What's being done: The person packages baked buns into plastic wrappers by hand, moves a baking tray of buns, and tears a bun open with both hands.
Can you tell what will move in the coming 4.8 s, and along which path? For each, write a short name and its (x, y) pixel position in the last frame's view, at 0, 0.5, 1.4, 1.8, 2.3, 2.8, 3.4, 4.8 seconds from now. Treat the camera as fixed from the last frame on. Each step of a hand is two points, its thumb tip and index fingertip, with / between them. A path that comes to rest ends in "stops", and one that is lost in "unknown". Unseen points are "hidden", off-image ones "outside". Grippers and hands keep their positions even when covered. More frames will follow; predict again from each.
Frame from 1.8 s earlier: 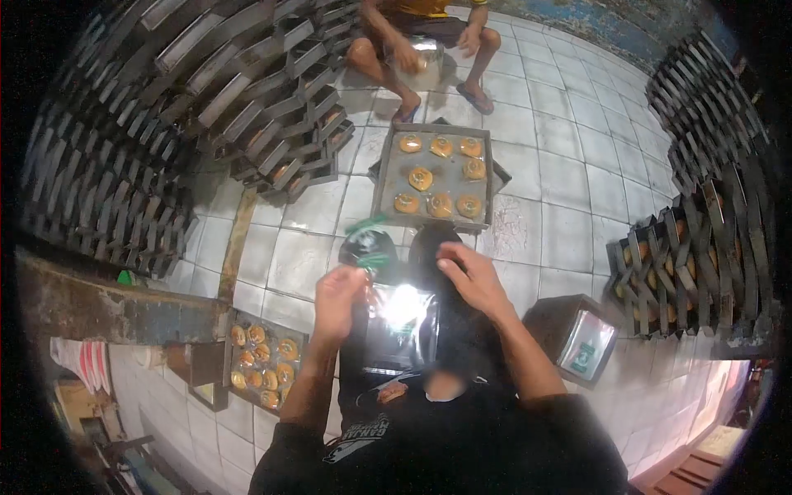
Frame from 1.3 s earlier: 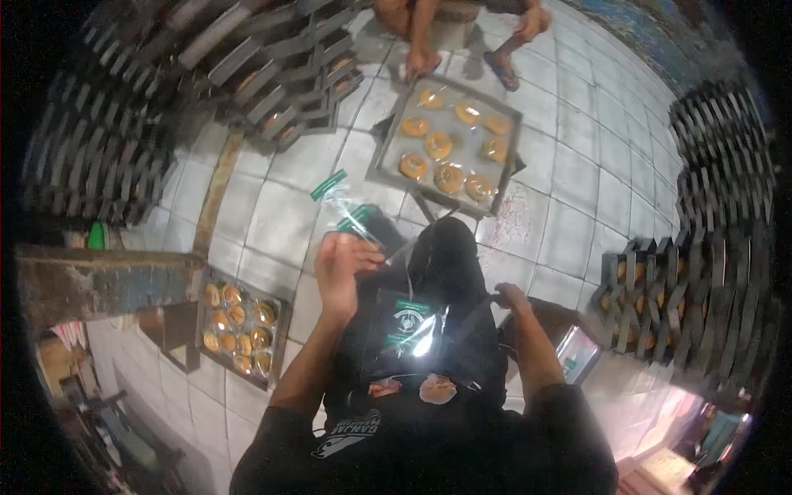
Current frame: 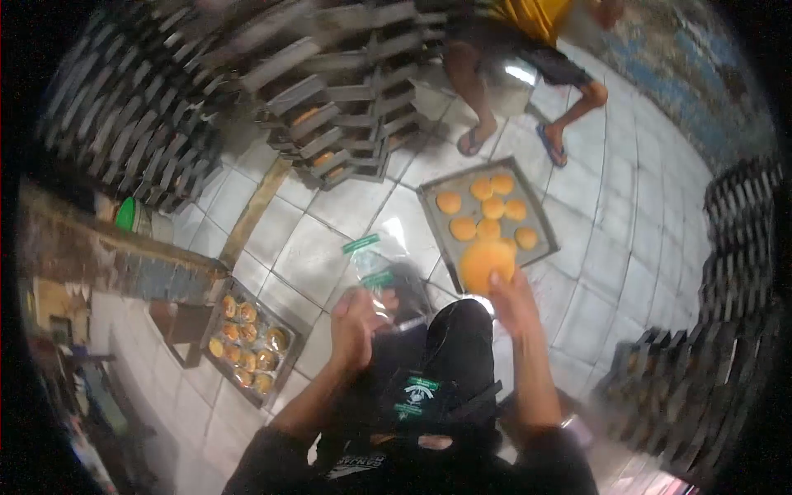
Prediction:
clear plastic wrapper with green print: (386, 275) (385, 325) (356, 341) (349, 341) (384, 360) (377, 336) (327, 341) hidden
clear plastic wrapper with green print: (415, 398) (415, 398) (415, 398) (415, 398) (415, 398) (415, 398) (415, 398) (363, 310)
round golden bun: (488, 266) (405, 366) (369, 311) (360, 315) (385, 361) (375, 335) (327, 341) hidden
left hand: (361, 287)/(375, 292) (379, 326)/(406, 327) (317, 299)/(364, 287) (318, 302)/(356, 292) (356, 330)/(382, 328) (333, 342)/(344, 343) (302, 338)/(322, 318) (375, 327)/(374, 335)
right hand: (489, 277)/(487, 256) (411, 385)/(402, 378) (354, 445)/(358, 440) (359, 429)/(378, 429) (405, 347)/(411, 338) (420, 345)/(426, 364) (348, 388)/(333, 365) (513, 333)/(517, 324)

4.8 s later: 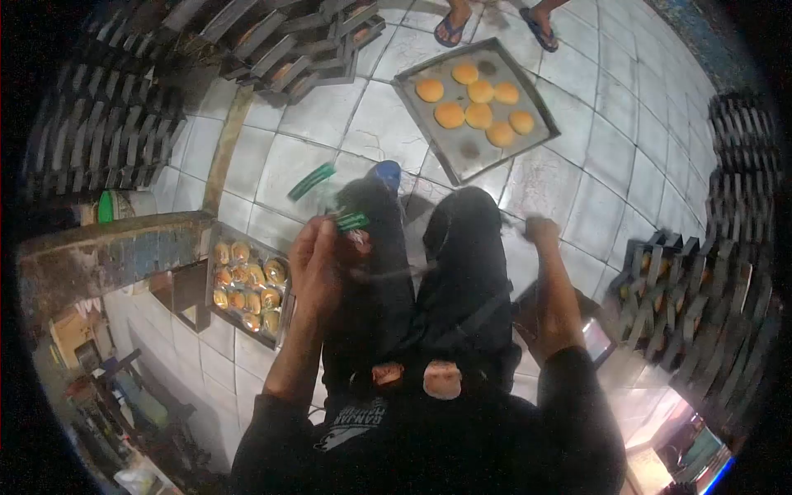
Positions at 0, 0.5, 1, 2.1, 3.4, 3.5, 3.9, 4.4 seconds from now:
clear plastic wrapper with green print: (340, 217) (328, 184) (327, 164) (352, 199) (403, 213) (405, 216) (416, 214) (435, 204)
round golden bun: (449, 115) (446, 113) (450, 134) (374, 236) (408, 216) (408, 218) (421, 224) (436, 203)
left hand: (347, 234)/(349, 244) (335, 199)/(323, 201) (318, 182)/(322, 189) (332, 249)/(366, 239) (320, 243)/(338, 229) (324, 245)/(338, 234) (295, 239)/(313, 240) (348, 253)/(352, 263)
right hand: (520, 224)/(523, 214) (445, 112)/(447, 109) (447, 133)/(455, 122) (375, 323)/(345, 302) (379, 252)/(390, 246) (373, 256)/(388, 254) (384, 217)/(399, 240) (429, 269)/(429, 266)

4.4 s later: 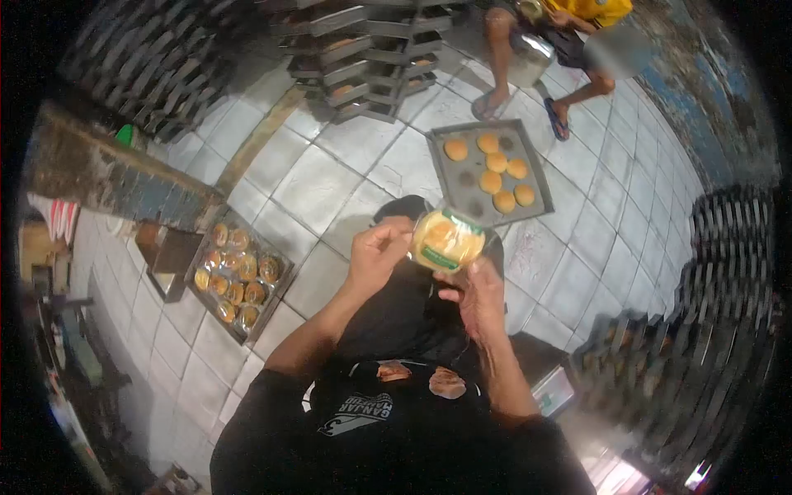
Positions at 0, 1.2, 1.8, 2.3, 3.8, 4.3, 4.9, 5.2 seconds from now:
clear plastic wrapper with green print: (447, 241) (485, 214) (485, 214) (485, 214) hidden hidden hidden hidden
round golden bun: (447, 241) (485, 214) (485, 214) (485, 214) hidden hidden hidden hidden
left hand: (407, 238)/(406, 247) (438, 239)/(427, 234) (500, 150)/(494, 164) (636, 200)/(615, 194) (759, 307)/(751, 310) (760, 334)/(752, 342) unknown
right hand: (469, 263)/(465, 263) (508, 262)/(508, 253) (567, 341)/(556, 343) (595, 359)/(588, 360) (731, 408)/(723, 415) (694, 472)/(682, 468) unknown

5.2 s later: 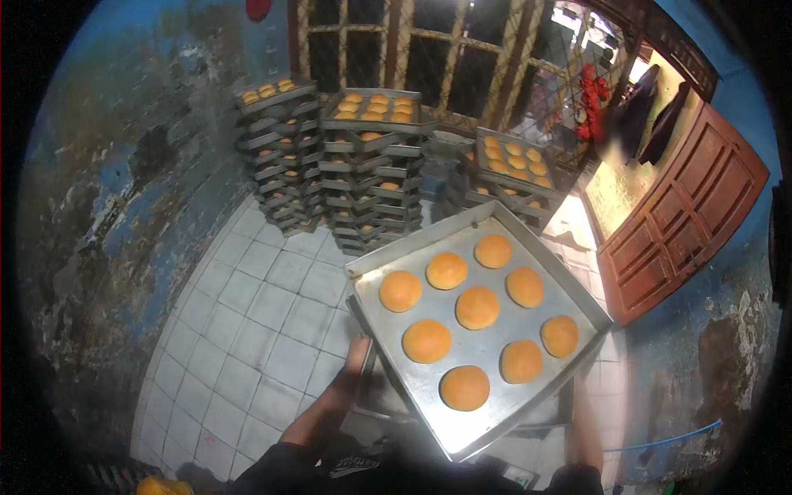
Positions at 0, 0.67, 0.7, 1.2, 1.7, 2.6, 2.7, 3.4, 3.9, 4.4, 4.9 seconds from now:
small stack of metal baking trays with buns: (476, 318) (238, 340) (235, 344) (246, 379) (250, 358) (250, 358) (250, 358) hidden hidden hidden hidden
golden bun with yellow filling: (533, 155) (533, 155) (533, 155) (533, 155) (533, 155) (533, 155) (533, 155) (533, 155) (533, 155) (534, 154) (524, 138)
left hand: (376, 336)/(386, 334) (204, 384)/(208, 380) (205, 390)/(209, 386) (246, 419)/(248, 419) (258, 420)/(258, 420) (253, 325)/(257, 327) (267, 329)/(270, 331) (357, 261)/(359, 261) (382, 206)/(385, 213) (407, 199)/(409, 203) (454, 160)/(457, 165)
right hand: (595, 331)/(584, 327) (301, 316)/(306, 320) (296, 319)/(300, 323) (284, 345)/(288, 345) (305, 348)/(308, 346) (348, 400)/(351, 396) (354, 391)/(358, 388) (410, 229)/(412, 230) (516, 150)/(520, 151) (539, 152)/(543, 152) (533, 135)/(534, 132)

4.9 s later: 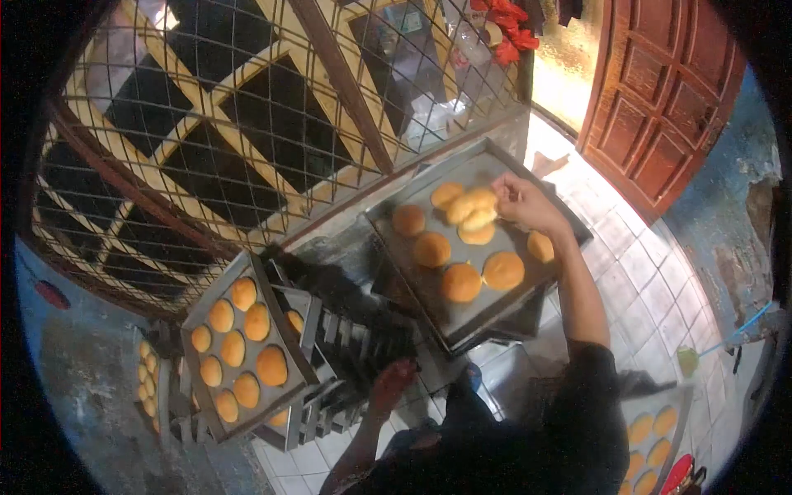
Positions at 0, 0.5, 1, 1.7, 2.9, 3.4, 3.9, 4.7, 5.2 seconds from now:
golden bun with yellow filling: (474, 207) (438, 443) outside outside hidden hidden hidden hidden hidden
left hand: (400, 372)/(408, 363) (428, 465)/(433, 441) outside outside unknown
right hand: (498, 211)/(493, 195) (464, 464)/(475, 442) outside unknown

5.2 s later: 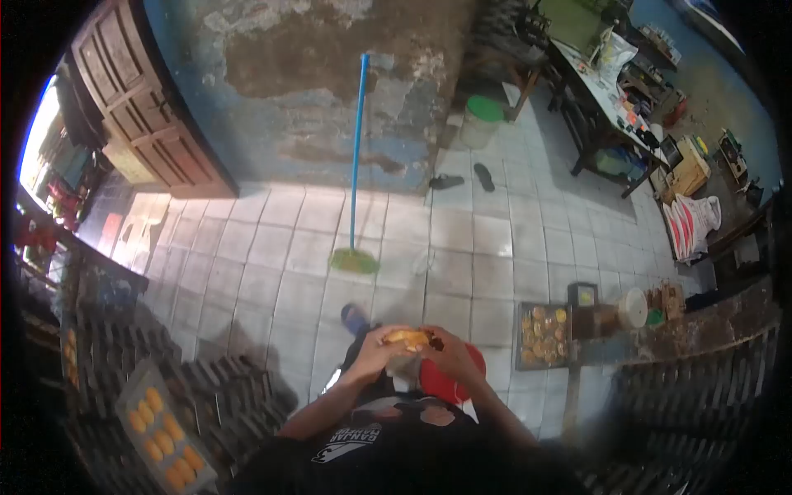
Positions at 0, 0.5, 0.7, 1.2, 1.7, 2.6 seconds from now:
golden bun with yellow filling: (406, 339) (289, 205) (255, 210) (192, 275) (149, 288) (170, 319)
left hand: (406, 344)/(411, 331) (290, 212)/(295, 210) (256, 215)/(259, 213) (191, 271)/(195, 271) (146, 279)/(153, 286) (167, 320)/(167, 315)
right hand: (419, 349)/(422, 329) (294, 203)/(288, 194) (274, 201)/(268, 196) (209, 231)/(206, 232) (150, 254)/(152, 259) (118, 340)/(124, 345)

